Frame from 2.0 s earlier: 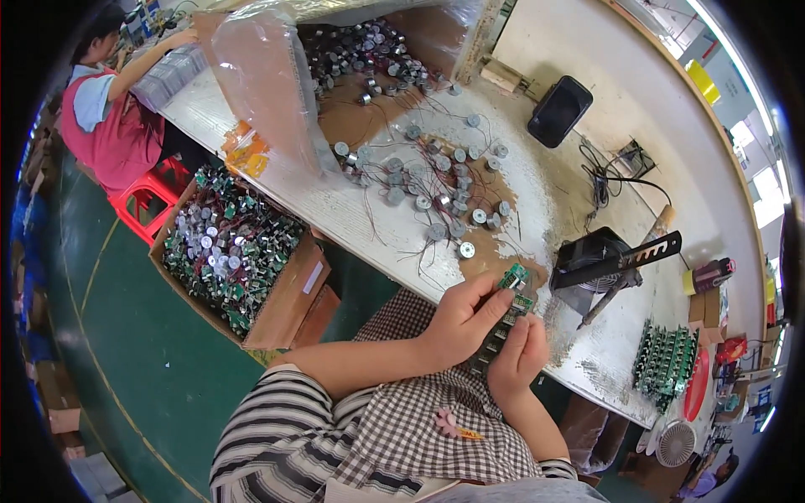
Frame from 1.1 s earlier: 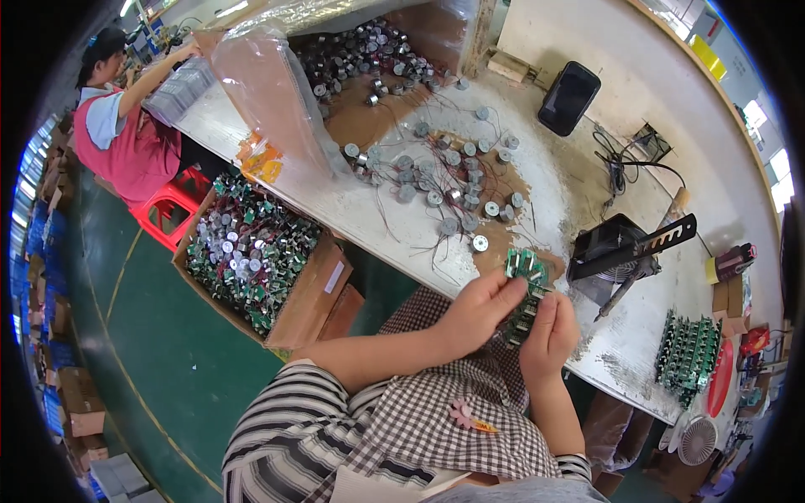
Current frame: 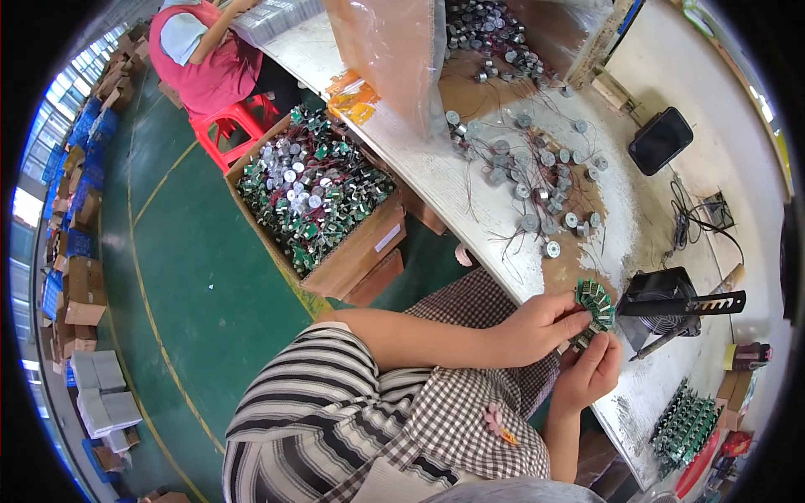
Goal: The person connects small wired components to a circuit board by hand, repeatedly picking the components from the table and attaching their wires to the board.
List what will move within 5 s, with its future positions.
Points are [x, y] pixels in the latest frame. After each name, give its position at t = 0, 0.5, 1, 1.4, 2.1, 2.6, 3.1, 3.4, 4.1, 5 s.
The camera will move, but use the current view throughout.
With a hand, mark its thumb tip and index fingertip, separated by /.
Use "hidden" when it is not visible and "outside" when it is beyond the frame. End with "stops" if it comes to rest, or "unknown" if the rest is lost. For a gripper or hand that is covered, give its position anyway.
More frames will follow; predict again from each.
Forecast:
green circuit board strip with wired motors: [594, 311] [563, 310] [228, 147] [228, 191] [232, 200] [232, 200] hidden hidden hidden hidden
bunch of small silver wired motors: hidden hidden hidden hidden hidden [545, 47] [506, 48] [518, 65] [600, 153] [586, 162]
left hand: [589, 316]/[585, 326] [551, 338]/[550, 332] [241, 142]/[249, 143] [234, 181]/[235, 170] [413, 199]/[425, 186] [566, 298]/[553, 290] [519, 29]/[503, 7] [528, 66]/[509, 31] [595, 135]/[594, 124] [573, 75]/[580, 73]
right hand: [605, 333]/[589, 335] [582, 332]/[569, 335] [543, 329]/[535, 325] [534, 323]/[529, 318] [516, 348]/[519, 345] [545, 371]/[553, 369] [618, 390]/[611, 393] [621, 393]/[613, 394] [615, 387]/[611, 387] [658, 429]/[664, 430]

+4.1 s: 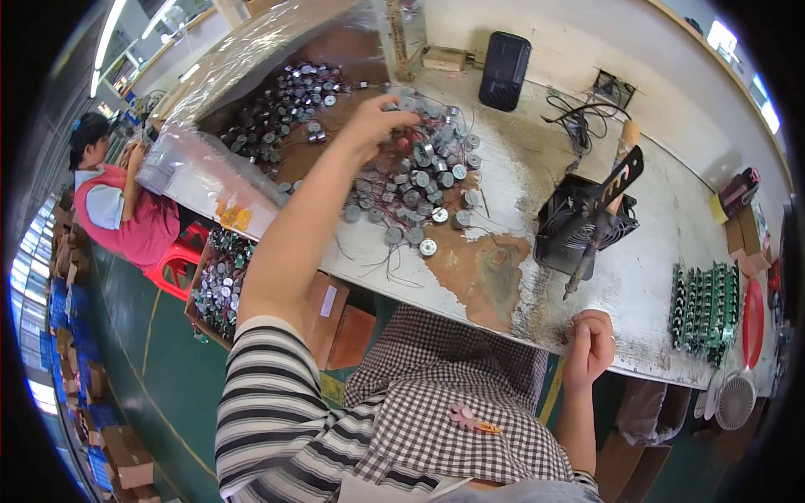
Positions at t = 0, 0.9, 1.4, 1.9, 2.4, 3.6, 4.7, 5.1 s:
green circuit board strip: [678, 306] [674, 292] [636, 308] [560, 305] [570, 310] [581, 303] [598, 282] [595, 287]
bunch of small silver wired motors: [421, 132] [413, 150] [424, 154] stops
small silver motor with wires: hidden hidden hidden hidden hidden [466, 339] [495, 341] [499, 343]
left hand: [418, 118]/[415, 107] [348, 91]/[358, 82] [408, 167]/[405, 141] [393, 107]/[387, 84] [486, 143]/[472, 139] [506, 298]/[507, 299] [545, 294]/[545, 294] [546, 299]/[545, 299]
right hand: [582, 325]/[577, 329] [679, 327]/[688, 322] [660, 332]/[661, 330] [570, 347]/[575, 337] [562, 352]/[565, 351] [564, 328]/[566, 332] [561, 319]/[572, 323] [559, 325]/[569, 330]

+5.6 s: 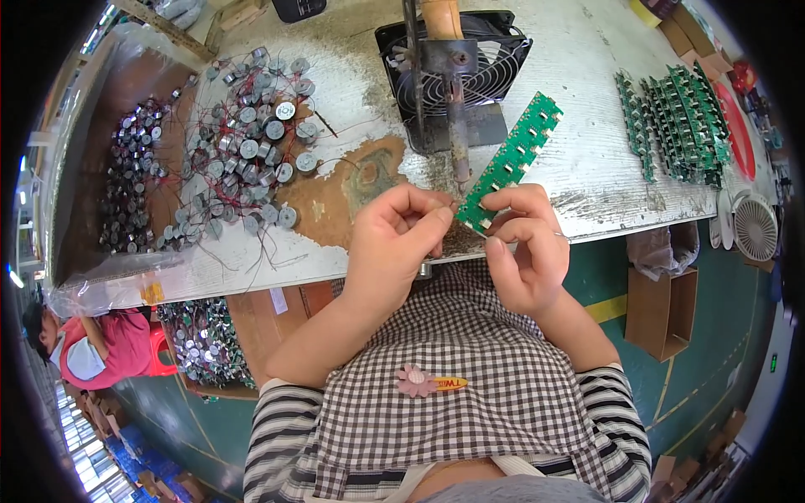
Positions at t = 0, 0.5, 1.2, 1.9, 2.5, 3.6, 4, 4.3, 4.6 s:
green circuit board strip: [509, 163] [510, 142] [507, 181] [500, 178] [500, 180] [494, 170] [499, 165] [502, 153] [501, 174]
small silver motor with wires: [424, 270] [420, 268] [374, 167] [376, 159] stops
thin silver solder wire: [557, 234] [558, 224] hidden hidden hidden [554, 218] [558, 215] [559, 211] [558, 227]
left hand: [443, 210]/[442, 212] [453, 209]/[445, 210] [322, 151]/[319, 132] [318, 115]/[311, 115] [265, 91]/[259, 85] [441, 219]/[435, 210] [448, 213]/[438, 212] [450, 208]/[443, 206] [453, 221]/[443, 220]
right hand: [489, 233]/[500, 233] [478, 215]/[490, 214] [511, 211]/[515, 214] [512, 203]/[516, 210] [511, 202]/[515, 213] [484, 225]/[492, 219] [486, 224]/[495, 222] [483, 215]/[493, 214] [488, 232]/[497, 229]

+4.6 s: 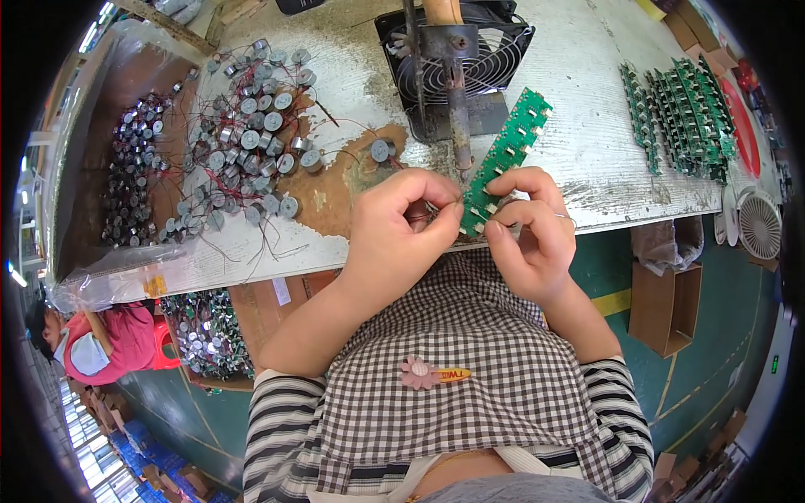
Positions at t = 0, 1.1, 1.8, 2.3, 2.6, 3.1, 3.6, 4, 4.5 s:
green circuit board strip: [504, 162] [490, 178] [489, 169] [492, 179] [484, 163] [482, 173] [490, 166] [493, 170] [486, 174]
small silver motor with wires: [419, 224] [349, 157] [369, 164] stops
small silver motor with wires: hidden hidden hidden [285, 208] [405, 267] [411, 241] [417, 213] [422, 221] hidden
thin silver solder wire: [562, 216] hidden hidden hidden [558, 194] [559, 205] [564, 201] [562, 206] [561, 208]
left hand: [456, 209]/[446, 209] [294, 103]/[279, 91] [244, 72]/[242, 70] [263, 133]/[236, 91] [395, 200]/[403, 190] [430, 202]/[421, 196] [450, 193]/[442, 191] [454, 199]/[445, 197] [457, 191]/[450, 195]
right hand: [491, 221]/[500, 218] [508, 190]/[511, 195] [512, 182]/[515, 188] [519, 200]/[515, 201] [486, 196]/[491, 190] [487, 213]/[495, 210] [484, 210]/[494, 205] [488, 217]/[496, 214] [484, 215]/[494, 215]

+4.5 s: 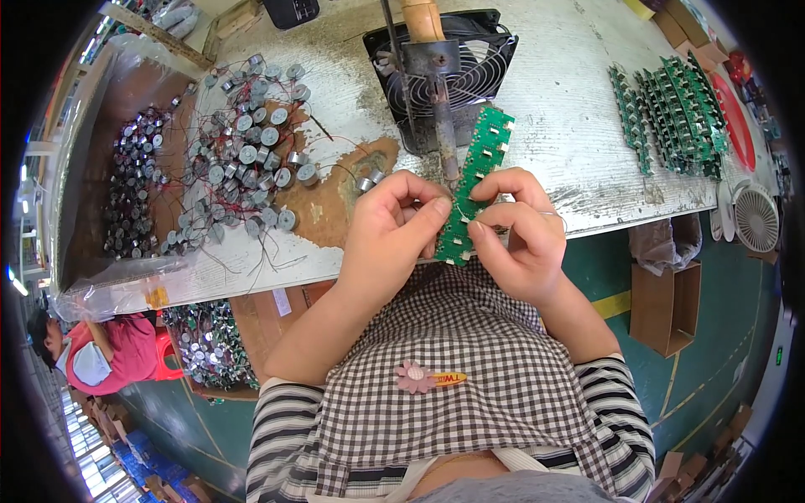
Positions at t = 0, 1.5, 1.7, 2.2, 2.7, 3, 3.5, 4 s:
green circuit board strip: [475, 184] [463, 202] [466, 202] [458, 199] [466, 199] [470, 187] [471, 204] [469, 203]
small silver motor with wires: hidden [296, 217] [305, 195] [353, 203] [406, 212] [403, 206] [408, 223] [411, 218]
left hand: [447, 201]/[442, 205] [297, 142]/[290, 141] [303, 151]/[297, 151] [424, 214]/[425, 218] [438, 207]/[435, 208] [439, 198]/[437, 197] [439, 215]/[439, 212] [444, 199]/[436, 208]
right hand: [475, 224]/[483, 223] [475, 189]/[483, 190] [480, 189]/[486, 191] [471, 214]/[477, 211] [474, 217]/[480, 215] [472, 205]/[477, 203] [482, 232]/[490, 223] [474, 213]/[483, 212]

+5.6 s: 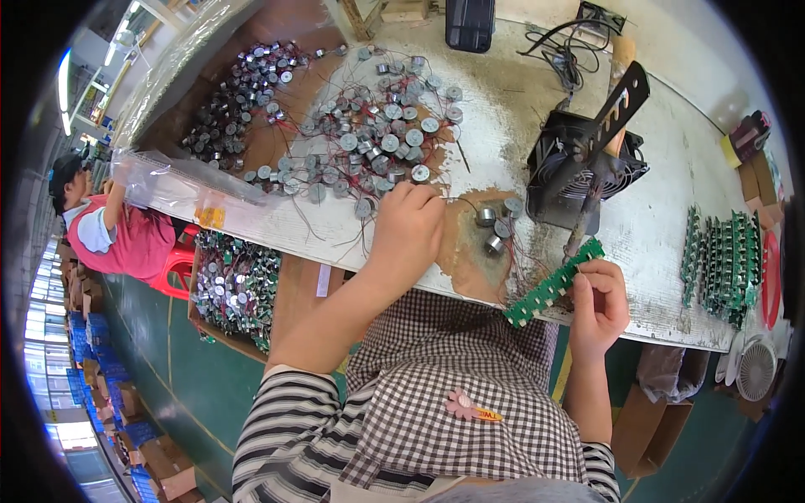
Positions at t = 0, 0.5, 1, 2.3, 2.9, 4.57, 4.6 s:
green circuit board strip: [555, 282] [550, 280] [548, 280] [548, 284] [550, 282] [538, 292] [536, 294]
small silver motor with wires: hidden hidden [455, 294] [492, 267] [497, 260] [477, 267] [477, 267]
left hand: [440, 214]/[442, 204] [445, 189]/[445, 195] [506, 250]/[505, 252] [536, 269]/[531, 267] [541, 265]/[538, 261] [345, 76]/[347, 73] [332, 65]/[336, 62]
right hand: [581, 278]/[583, 281] [587, 287]/[585, 288] [566, 287]/[573, 290] [558, 292]/[567, 291] [561, 282]/[569, 282] [590, 276]/[591, 277] [591, 279]/[592, 278]

